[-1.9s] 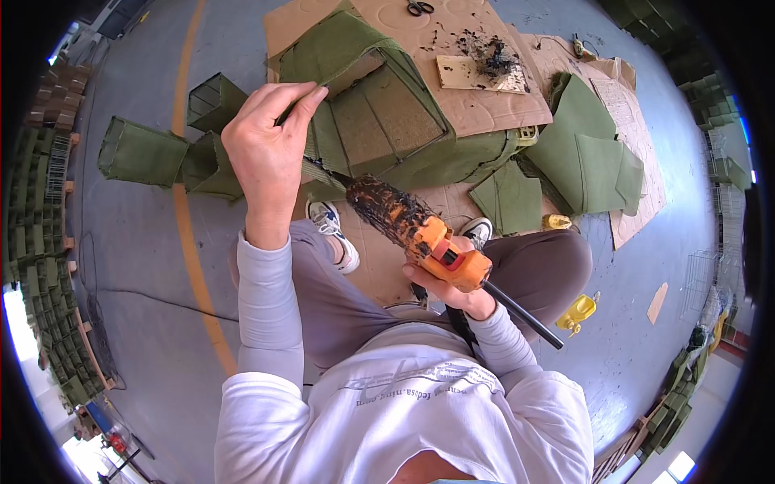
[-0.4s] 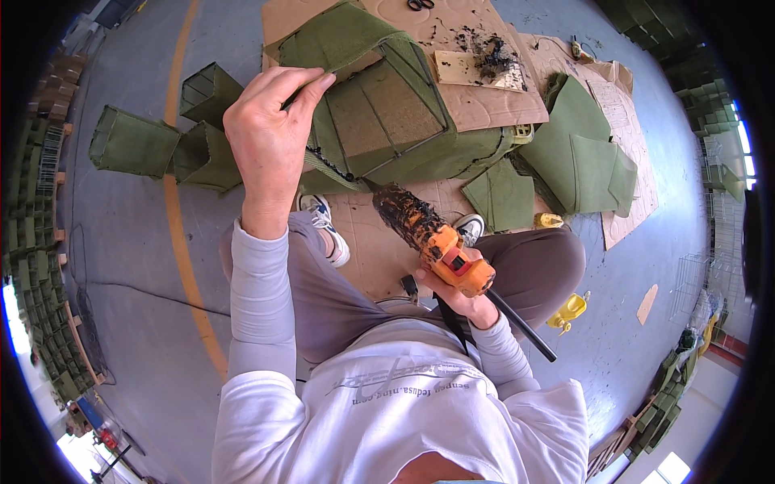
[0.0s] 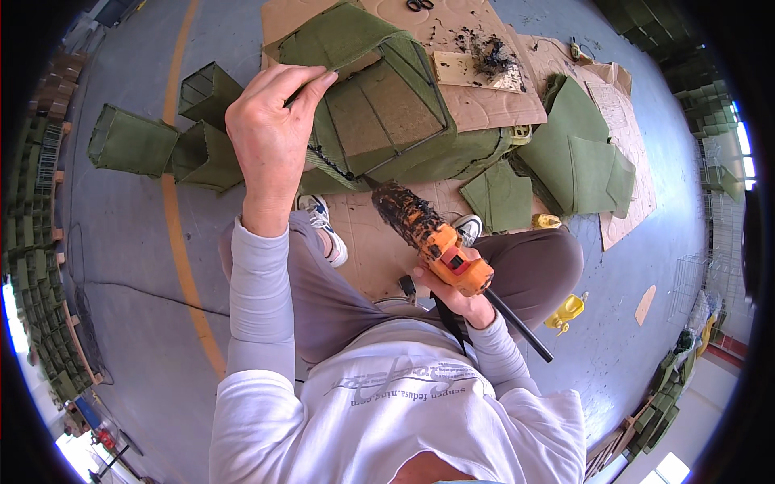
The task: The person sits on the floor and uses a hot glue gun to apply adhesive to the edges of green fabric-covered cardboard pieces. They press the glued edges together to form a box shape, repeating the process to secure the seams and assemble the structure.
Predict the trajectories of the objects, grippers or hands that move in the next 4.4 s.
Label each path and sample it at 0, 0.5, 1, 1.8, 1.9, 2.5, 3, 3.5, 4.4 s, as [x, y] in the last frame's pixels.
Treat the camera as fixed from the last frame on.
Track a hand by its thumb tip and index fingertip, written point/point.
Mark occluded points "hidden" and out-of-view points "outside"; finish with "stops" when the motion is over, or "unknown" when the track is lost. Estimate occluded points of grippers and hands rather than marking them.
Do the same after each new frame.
orange hot glue gun: [436, 238] [448, 234] [461, 225] [462, 224] [467, 223] [465, 222] [468, 219] [474, 218] [476, 217]
green fabric-covered wire-frame box: [364, 94] [365, 94] [366, 71] [358, 77] [374, 81] [363, 87] stops
right hand: [412, 273]/[425, 265] [423, 267]/[433, 261] [433, 261]/[439, 253] [434, 256]/[441, 247] [437, 257]/[445, 248] [437, 257]/[443, 248] [438, 255]/[444, 245] [442, 253]/[449, 240] [444, 250]/[452, 240]

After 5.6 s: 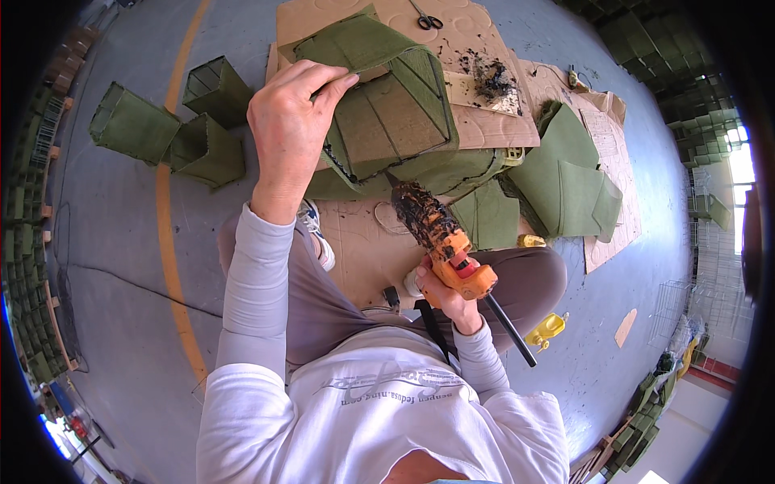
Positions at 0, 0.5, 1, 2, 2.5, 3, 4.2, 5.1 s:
orange hot glue gun: [444, 240] [440, 241] [459, 235] [478, 238] [480, 238] [473, 239] [494, 233] [506, 235]
green fabric-covered wire-frame box: [375, 100] [377, 102] [379, 103] [391, 112] [393, 112] [392, 112] [402, 112] [428, 109]
right hand: [416, 272]/[422, 265] [411, 275]/[419, 268] [427, 269]/[435, 257] [449, 270]/[454, 259] [450, 269]/[455, 260] [443, 270]/[449, 261] [457, 260]/[464, 251] [472, 257]/[478, 249]

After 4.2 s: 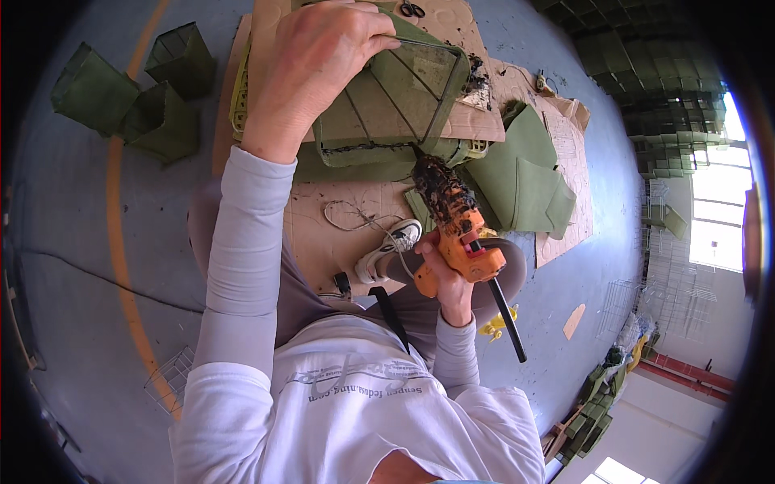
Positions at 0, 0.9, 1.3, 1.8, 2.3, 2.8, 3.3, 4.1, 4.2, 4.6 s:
orange hot glue gun: [459, 221] [470, 224] [472, 223] [471, 223] [470, 222] [473, 221] [476, 219] [476, 219] [472, 222] [484, 213]
green fabric-covered wire-frame box: [385, 90] [411, 90] [414, 92] [413, 95] [411, 104] [411, 109] [409, 109] [407, 106] [405, 103] [406, 98]
left hand: [391, 42]/[381, 35] [450, 39]/[436, 38] [454, 42]/[435, 41] [455, 47]/[443, 42] [458, 53]/[436, 56] [461, 58]/[445, 60] [462, 61]/[447, 60] [458, 55]/[456, 52] [456, 50]/[451, 48] [456, 52]/[453, 46]
right hand: [420, 247]/[427, 238] [435, 244]/[442, 237] [438, 244]/[444, 237] unknown

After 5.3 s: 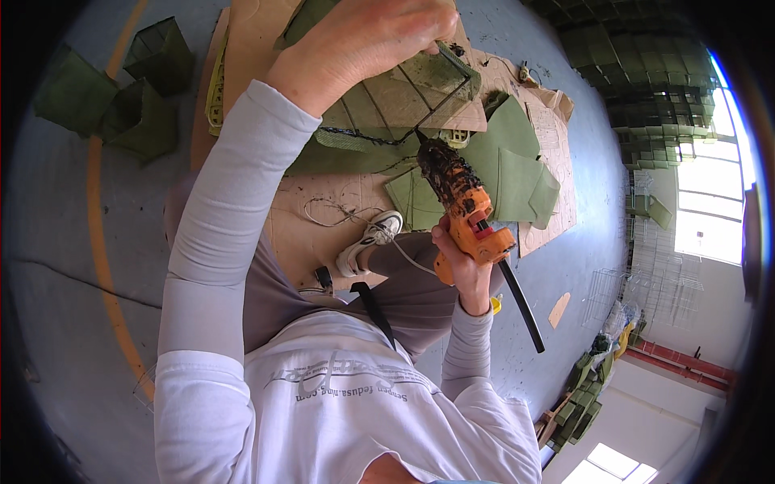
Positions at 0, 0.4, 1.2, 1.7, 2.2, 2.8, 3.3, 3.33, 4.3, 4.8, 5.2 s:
orange hot glue gun: [467, 203] [460, 207] [477, 194] [478, 191] [479, 195] [470, 198] [480, 192] [480, 193] [490, 184] stops
left hand: [431, 37]/[432, 29] [433, 38]/[429, 31] [431, 39]/[425, 34] [440, 40]/[432, 37] [433, 39]/[422, 33] [437, 34]/[413, 33] [427, 36]/[424, 27] [422, 37]/[422, 27] [432, 37]/[410, 33] [431, 37]/[429, 29] [429, 37]/[422, 29]
right hand: [432, 235]/[442, 224] [426, 244]/[425, 228] [442, 222]/[448, 212] [444, 225]/[449, 211] [440, 229]/[445, 211] [435, 228]/[446, 216] [440, 226]/[444, 210] [440, 225]/[445, 209] [453, 211]/[461, 205] stops

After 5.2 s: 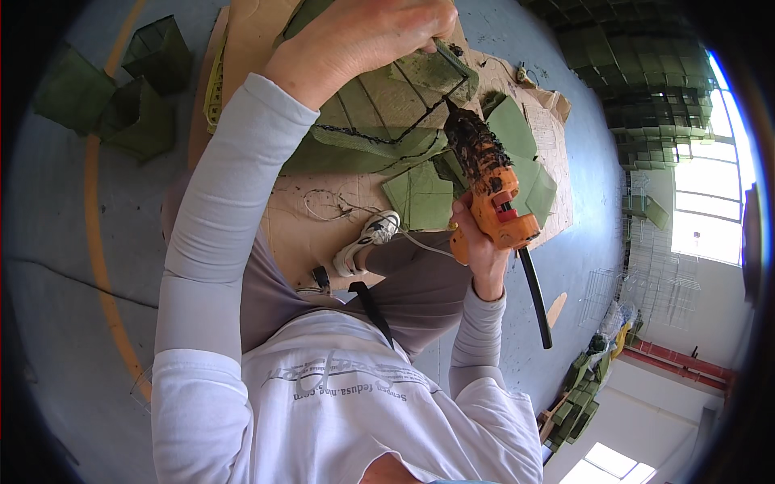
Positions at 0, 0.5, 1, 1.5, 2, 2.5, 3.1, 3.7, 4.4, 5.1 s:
orange hot glue gun: [492, 181] [493, 178] [493, 177] [496, 173] [500, 173] [496, 168] [509, 160] [517, 151] stops
green fabric-covered wire-frame box: [380, 82] [379, 82] [378, 82] [376, 79] [380, 76] [383, 74] [383, 71] stops
left hand: [428, 38]/[421, 30] [432, 38]/[422, 30] [431, 38]/[421, 31] [424, 30]/[418, 25] [432, 32]/[412, 26] [439, 29]/[422, 20] [438, 26]/[426, 15] [438, 11]/[430, 6] stops
right hand: [450, 216]/[454, 201] [452, 209]/[461, 202] [454, 208]/[464, 200] [457, 209]/[456, 195] [460, 207]/[465, 194] [459, 207]/[458, 190] [470, 190]/[471, 176] [472, 184]/[473, 172] stops

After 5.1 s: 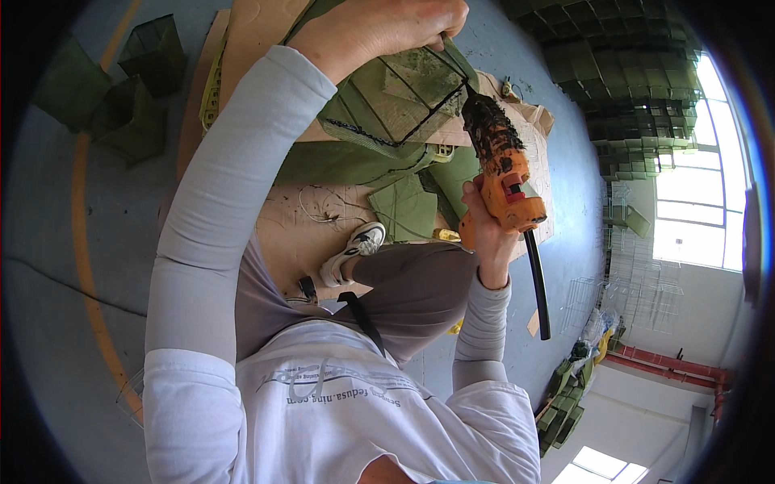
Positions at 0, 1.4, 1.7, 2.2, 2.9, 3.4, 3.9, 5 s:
orange hot glue gun: [501, 163] [503, 158] [503, 157] [501, 156] [498, 152] [495, 148] [491, 146] [480, 140]
left hand: [439, 33]/[435, 25] [433, 30]/[432, 23] [429, 28]/[426, 22] [432, 29]/[427, 24] [429, 27]/[417, 21] [433, 34]/[426, 23] [431, 35]/[424, 26] [436, 34]/[415, 25]
right hand: [458, 196]/[463, 182] [460, 191]/[460, 174] [459, 191]/[456, 171] [458, 190]/[453, 171] [454, 188]/[450, 168] [449, 180]/[449, 166] [447, 184]/[447, 160] [431, 164]/[442, 156]

